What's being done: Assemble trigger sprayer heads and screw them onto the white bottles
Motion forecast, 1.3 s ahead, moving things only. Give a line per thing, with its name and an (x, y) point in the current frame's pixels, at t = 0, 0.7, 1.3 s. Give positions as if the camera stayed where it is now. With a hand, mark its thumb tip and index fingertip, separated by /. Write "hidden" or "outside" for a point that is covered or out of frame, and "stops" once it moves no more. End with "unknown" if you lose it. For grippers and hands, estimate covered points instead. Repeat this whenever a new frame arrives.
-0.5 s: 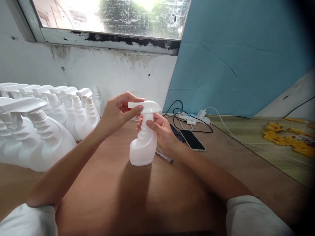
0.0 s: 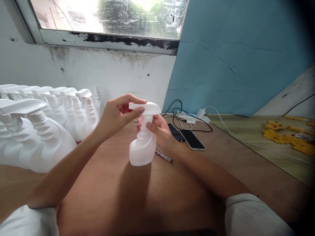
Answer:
right hand: (147, 123)/(143, 115) (147, 122)/(142, 120) (148, 122)/(142, 122)

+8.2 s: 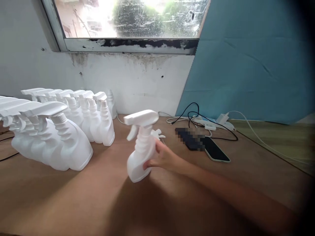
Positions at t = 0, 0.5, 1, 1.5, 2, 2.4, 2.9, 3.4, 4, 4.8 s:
white plastic bottle: (141, 159) (90, 156) (88, 148) stops
white trigger sprayer head with tube: (142, 121) (69, 119) (68, 112) stops
white trigger sprayer head: (157, 134) (157, 134) (157, 134) (157, 134) (157, 136) (155, 153) (151, 161) (152, 168) stops
thin white dip tube: hidden (168, 148) (167, 145) (166, 142) (165, 140) (160, 137) (167, 145) (167, 145) (167, 145) (163, 140)
right hand: (142, 168)/(140, 141) (94, 166)/(98, 141) (156, 149)/(161, 152) (164, 146)/(160, 145) (166, 146)/(164, 145) (164, 144)/(164, 145) (161, 157)/(153, 156) (159, 165)/(153, 160) (158, 166)/(153, 162) (167, 146)/(167, 146)

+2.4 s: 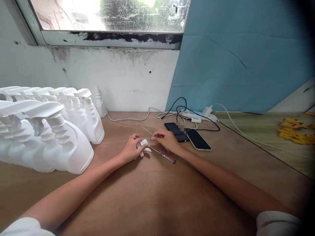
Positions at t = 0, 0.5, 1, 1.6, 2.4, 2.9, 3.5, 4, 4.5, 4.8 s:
white trigger sprayer head: (143, 146) (137, 154) (139, 160) stops
thin white dip tube: (147, 130) (153, 138) (153, 138) (153, 138) (151, 134) (157, 137) (161, 117) (159, 120) (162, 121) (162, 123)
left hand: (146, 144)/(145, 140) (139, 152)/(142, 146) (138, 159)/(142, 152) (138, 158)/(145, 155) (138, 160)/(142, 154) (138, 160)/(142, 151) (140, 160)/(145, 156) stops
right hand: (152, 137)/(152, 138) (147, 149)/(140, 149) (146, 157)/(140, 153) (145, 158)/(140, 155) (155, 139)/(155, 139) (165, 144)/(165, 145) (150, 140)/(151, 137) (147, 145)/(148, 142) (144, 147)/(142, 148) (145, 147)/(144, 151)

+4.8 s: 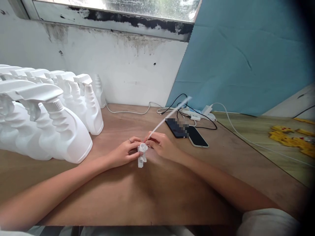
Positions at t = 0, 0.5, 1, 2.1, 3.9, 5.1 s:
white trigger sprayer head: (142, 154) (141, 154) (142, 155) (138, 153) hidden (145, 84)
thin white dip tube: (166, 118) (164, 130) (163, 132) (163, 130) hidden (161, 107)
white plastic bottle: (99, 92) (99, 92) (99, 92) (99, 92) (147, 137) (150, 146)
left hand: (142, 154)/(146, 151) (142, 154)/(145, 152) (142, 154)/(146, 153) (117, 95)/(110, 85) (144, 150)/(138, 130) (143, 161)/(141, 142)

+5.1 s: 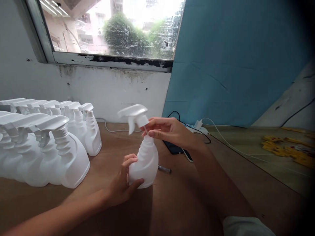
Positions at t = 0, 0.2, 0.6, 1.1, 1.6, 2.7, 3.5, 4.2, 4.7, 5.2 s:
white trigger sprayer head: (134, 115) (133, 127) (145, 137) (146, 129) (145, 129) (145, 132) (148, 133) (145, 131) (147, 133) (145, 130)
white plastic bottle: (145, 165) (145, 165) (145, 168) (144, 167) (142, 166) (141, 169) (144, 172) (142, 169) stops
left hand: (139, 180)/(136, 161) (139, 180)/(135, 161) (140, 181)/(136, 162) (135, 174)/(130, 162) (147, 129)/(143, 126) (147, 133)/(142, 131) (149, 135)/(143, 133) (145, 133)/(143, 128) outside outside
right hand: (149, 133)/(144, 132) (152, 133)/(150, 135) (153, 135)/(137, 127) (152, 137)/(147, 128) (149, 142)/(142, 134) (147, 146)/(139, 137) (152, 144)/(142, 146) (149, 145)/(138, 144) (143, 151)/(136, 149) (138, 155)/(134, 148)

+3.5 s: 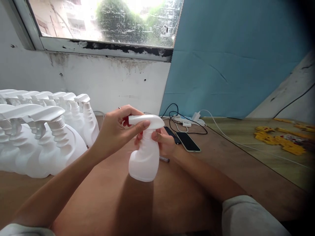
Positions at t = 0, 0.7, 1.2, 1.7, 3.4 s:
white trigger sprayer head: (148, 123) (145, 121) (147, 123) (145, 121) (72, 114)
white plastic bottle: (144, 160) (142, 158) (144, 159) (142, 158) (88, 150)
left hand: (149, 124)/(144, 122) (145, 122)/(143, 118) (190, 235)/(186, 226) (181, 231)/(182, 219) (181, 194)/(178, 177)
right hand: (152, 133)/(142, 136) (150, 135)/(138, 135) (143, 141)/(136, 139) (139, 145)/(134, 138) (129, 106)/(127, 108)

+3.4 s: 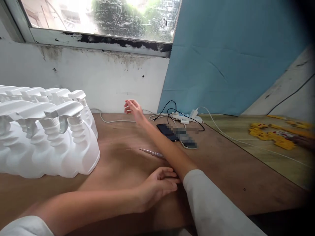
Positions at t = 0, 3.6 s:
left hand: (180, 191)/(177, 174) outside/(195, 209)

